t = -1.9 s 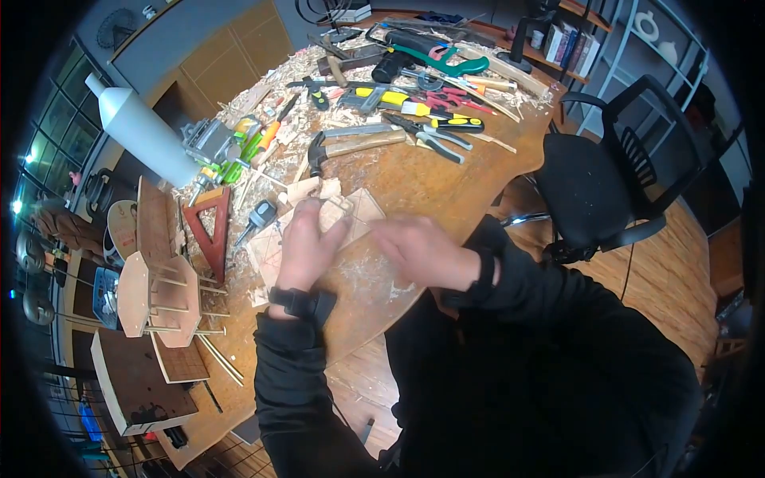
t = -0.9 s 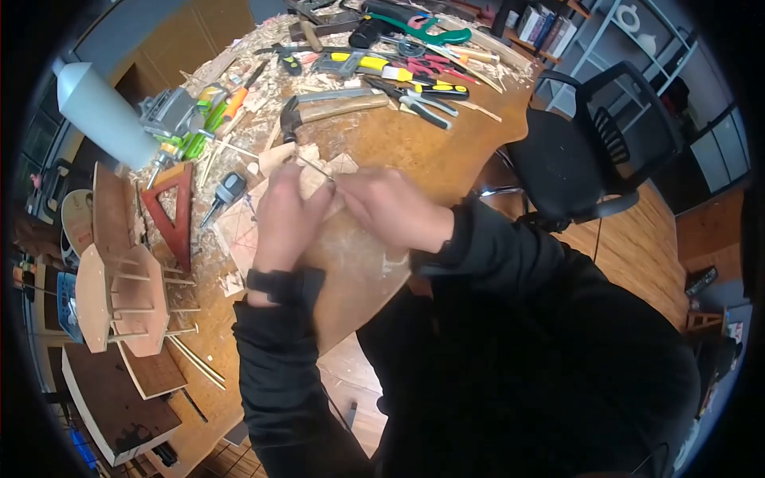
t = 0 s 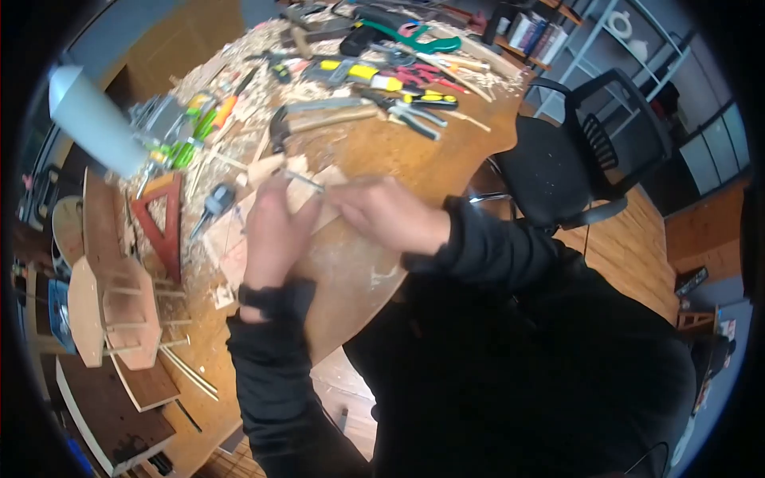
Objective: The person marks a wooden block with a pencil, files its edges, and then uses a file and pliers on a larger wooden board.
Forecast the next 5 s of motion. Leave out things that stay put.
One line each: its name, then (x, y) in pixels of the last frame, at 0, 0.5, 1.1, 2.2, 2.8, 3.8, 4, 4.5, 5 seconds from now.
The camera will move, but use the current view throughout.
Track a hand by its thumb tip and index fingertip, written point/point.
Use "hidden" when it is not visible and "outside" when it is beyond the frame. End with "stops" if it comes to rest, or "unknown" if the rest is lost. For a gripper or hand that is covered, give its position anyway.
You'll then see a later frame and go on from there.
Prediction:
red-handled needle file: (319, 188) (373, 187) (342, 203) (317, 195) (315, 195) (348, 206) (349, 209) (336, 209) (347, 213)
right hand: (349, 215)/(338, 201) (382, 191)/(368, 188) (360, 215)/(349, 205) (344, 219)/(329, 201) (346, 221)/(329, 201) (373, 226)/(355, 207) (370, 226)/(353, 209) (356, 227)/(337, 209) (369, 233)/(351, 213)

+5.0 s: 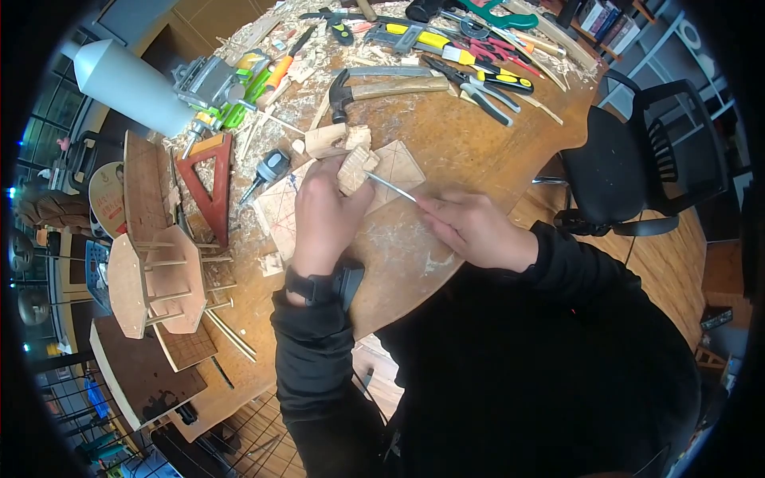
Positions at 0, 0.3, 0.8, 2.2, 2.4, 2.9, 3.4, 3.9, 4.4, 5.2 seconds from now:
red-handled needle file: (410, 197) (402, 195) (392, 191) (503, 117) (515, 76) (500, 46) hidden hidden hidden hidden
red-handled flat needle file: hidden hidden hidden hidden hidden hidden hidden hidden (480, 41) (397, 175)
right hand: (431, 222)/(415, 199) (425, 220)/(406, 198) (415, 218)/(399, 195) (511, 135)/(508, 124) (524, 87)/(522, 81) (505, 62)/(503, 57) (481, 55)/(484, 53) (469, 51)/(488, 57) (484, 47)/(486, 50) (436, 191)/(427, 181)

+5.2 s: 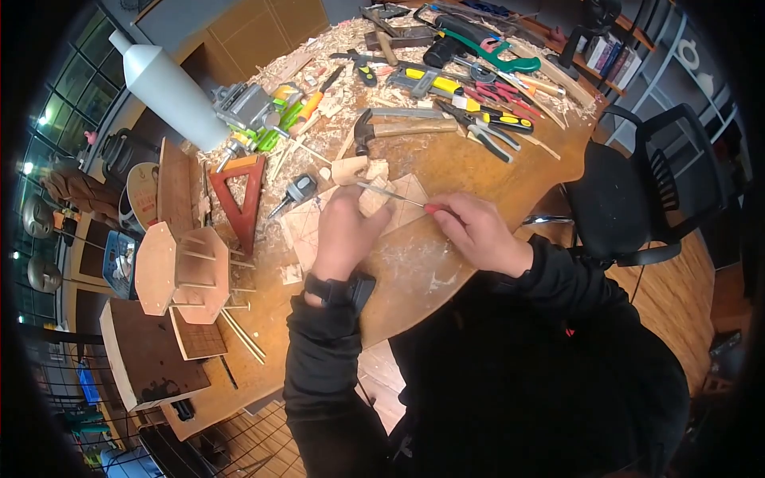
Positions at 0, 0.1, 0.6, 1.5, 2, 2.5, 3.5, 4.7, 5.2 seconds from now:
red-handled flat needle file: (409, 201) (406, 203) (406, 213) (391, 205) (403, 210) (392, 203) (406, 213) stops
right hand: (441, 215)/(434, 207) (434, 219)/(428, 209) (420, 229)/(408, 214) (415, 229)/(402, 209) (423, 232)/(409, 212) (419, 229)/(404, 207) (431, 239)/(415, 216) stops

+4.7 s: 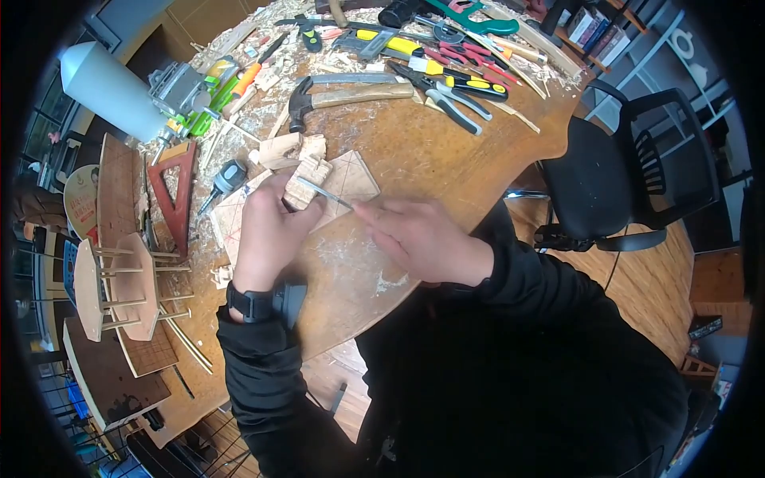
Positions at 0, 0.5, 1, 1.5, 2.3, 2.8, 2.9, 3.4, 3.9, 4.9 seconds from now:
red-handled flat needle file: (344, 204) (345, 204) (345, 206) (347, 208) (344, 206) (374, 207) (372, 209) (347, 212) (343, 211) (353, 217)
left hand: (320, 199)/(313, 176) (320, 199)/(311, 175) (321, 202)/(312, 177) (318, 202)/(308, 181) (319, 201)/(309, 183) (322, 202)/(308, 176) (323, 201)/(307, 174) (321, 202)/(307, 178) (321, 202)/(307, 195) (323, 204)/(309, 188)
right hand: (377, 232)/(354, 205) (375, 232)/(353, 204) (377, 235)/(353, 207) (373, 233)/(351, 207) (374, 232)/(354, 206) (401, 244)/(384, 217) (400, 242)/(384, 216) (374, 239)/(355, 213) (366, 237)/(345, 209) (386, 249)/(368, 220)

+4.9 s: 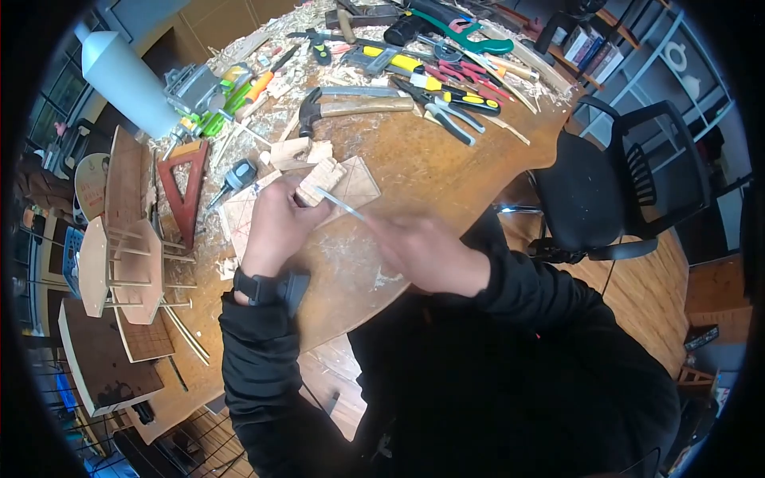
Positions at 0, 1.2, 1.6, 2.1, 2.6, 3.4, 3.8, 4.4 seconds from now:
red-handled flat needle file: (356, 214) (470, 258) (468, 251) (466, 183) (454, 160) (453, 157) (456, 155) (455, 148)
left hand: (328, 203)/(316, 189) (332, 197)/(320, 176) (333, 193)/(316, 166) (324, 194)/(310, 159) (310, 197)/(311, 164) (325, 194)/(309, 159) (325, 194)/(310, 165) (322, 197)/(310, 172)
right hand: (386, 245)/(369, 217) (480, 286)/(474, 264) (479, 277)/(474, 255) (477, 214)/(477, 189) (470, 188)/(466, 165) (463, 181)/(461, 165) (462, 180)/(463, 165) (461, 174)/(461, 164)

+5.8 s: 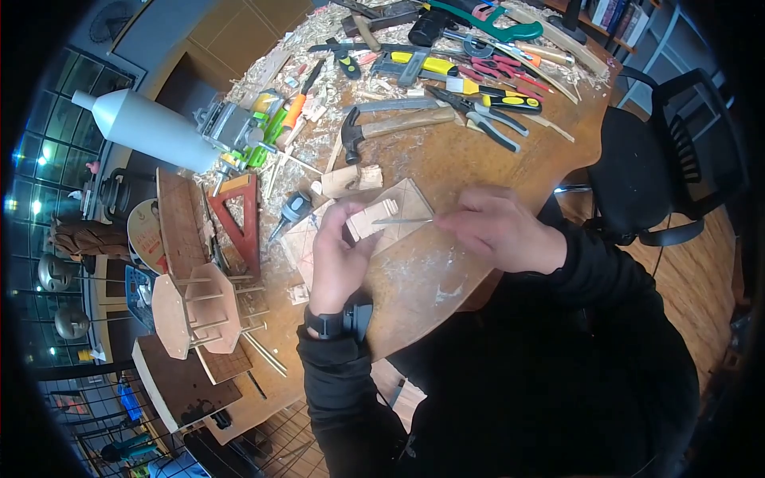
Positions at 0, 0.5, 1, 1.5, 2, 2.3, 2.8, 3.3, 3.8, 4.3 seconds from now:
red-handled flat needle file: (421, 220) (476, 192) (471, 202) stops
right hand: (461, 232)/(447, 226) (492, 208)/(486, 197) (487, 212)/(487, 205) stops

